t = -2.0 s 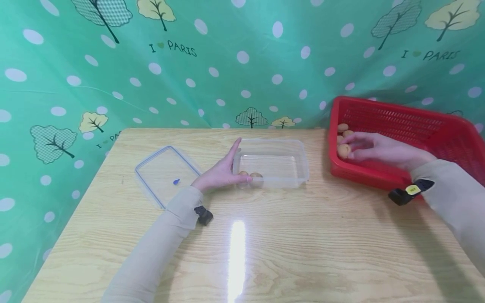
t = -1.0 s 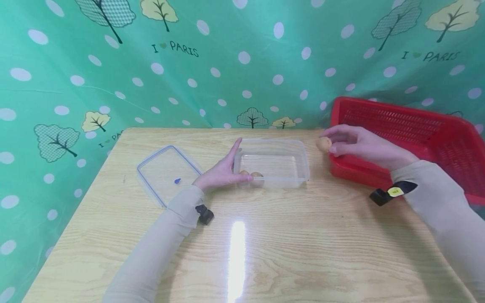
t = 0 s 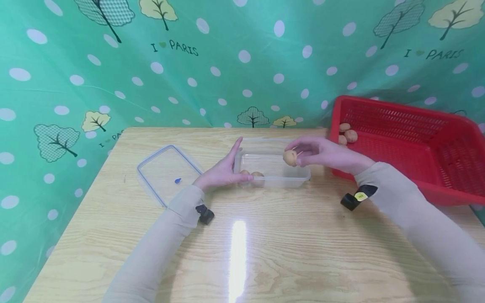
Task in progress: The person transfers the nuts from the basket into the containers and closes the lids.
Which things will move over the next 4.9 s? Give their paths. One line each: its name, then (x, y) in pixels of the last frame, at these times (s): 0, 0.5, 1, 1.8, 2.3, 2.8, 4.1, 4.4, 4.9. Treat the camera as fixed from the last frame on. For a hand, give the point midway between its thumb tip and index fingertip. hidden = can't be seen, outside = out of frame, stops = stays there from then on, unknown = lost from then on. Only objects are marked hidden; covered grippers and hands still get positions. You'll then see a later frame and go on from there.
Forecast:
walnut: (290, 157) (280, 162) (271, 167) (271, 177) stops
right hand: (290, 157) (279, 162) (268, 167) (267, 176) (266, 176) (271, 164) (320, 127) (327, 122) (340, 116)

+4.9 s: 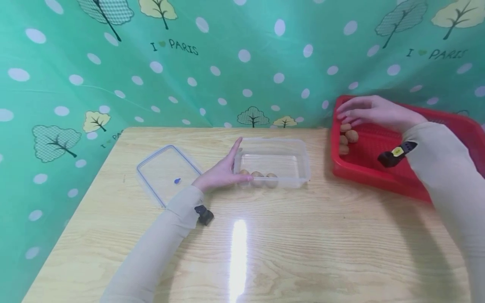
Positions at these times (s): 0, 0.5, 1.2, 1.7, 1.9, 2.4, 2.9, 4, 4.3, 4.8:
walnut: (352, 136) (352, 136) (352, 136) (352, 138) (353, 139) (353, 136) (352, 128) (351, 117) (347, 116) (332, 119)
right hand: (341, 116) (353, 123) (352, 132) (351, 139) (352, 140) (353, 137) (354, 130) (352, 118) (347, 116) (331, 117)

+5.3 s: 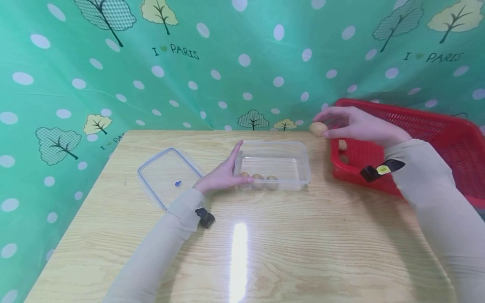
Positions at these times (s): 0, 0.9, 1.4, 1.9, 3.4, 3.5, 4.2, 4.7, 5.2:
walnut: (318, 129) (286, 151) (268, 160) (258, 166) (247, 169) stops
right hand: (318, 128) (284, 151) (266, 161) (254, 166) (249, 168) (249, 167) (261, 164) (276, 157) (300, 146)

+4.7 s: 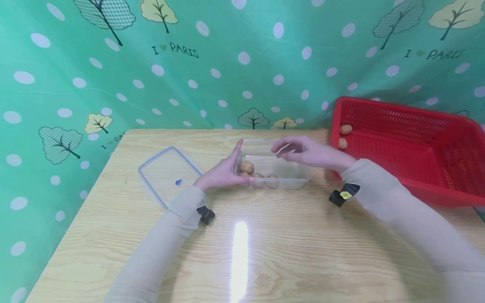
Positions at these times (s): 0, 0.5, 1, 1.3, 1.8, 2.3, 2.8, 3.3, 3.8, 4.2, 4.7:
right hand: (276, 155) (299, 145) (321, 142) (331, 142) (343, 141) (343, 148) (343, 155) unknown

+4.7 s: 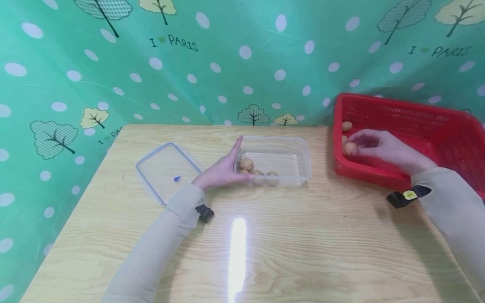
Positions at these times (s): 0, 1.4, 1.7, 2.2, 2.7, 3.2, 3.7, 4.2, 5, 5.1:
walnut: (350, 149) (328, 141) (312, 144) (290, 153) (266, 163) (259, 164) stops
right hand: (349, 149) (329, 140) (312, 141) (289, 151) (264, 163) (257, 163) (257, 163) (268, 155) (302, 139) (307, 135)

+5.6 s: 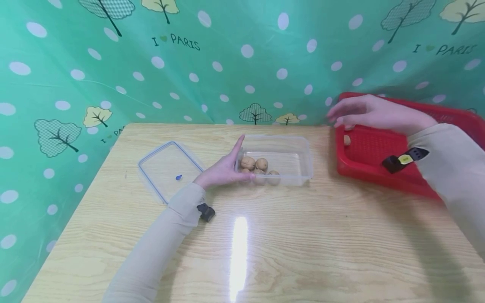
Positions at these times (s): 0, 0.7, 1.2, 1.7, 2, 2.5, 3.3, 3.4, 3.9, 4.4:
walnut: (347, 141) (347, 141) (347, 141) (347, 141) (346, 142) (346, 141) (349, 131) (350, 129) (350, 122) (334, 124)
right hand: (333, 120) (356, 120) (354, 133) (348, 141) (345, 141) (345, 141) (351, 131) (351, 130) (351, 122) (334, 123)

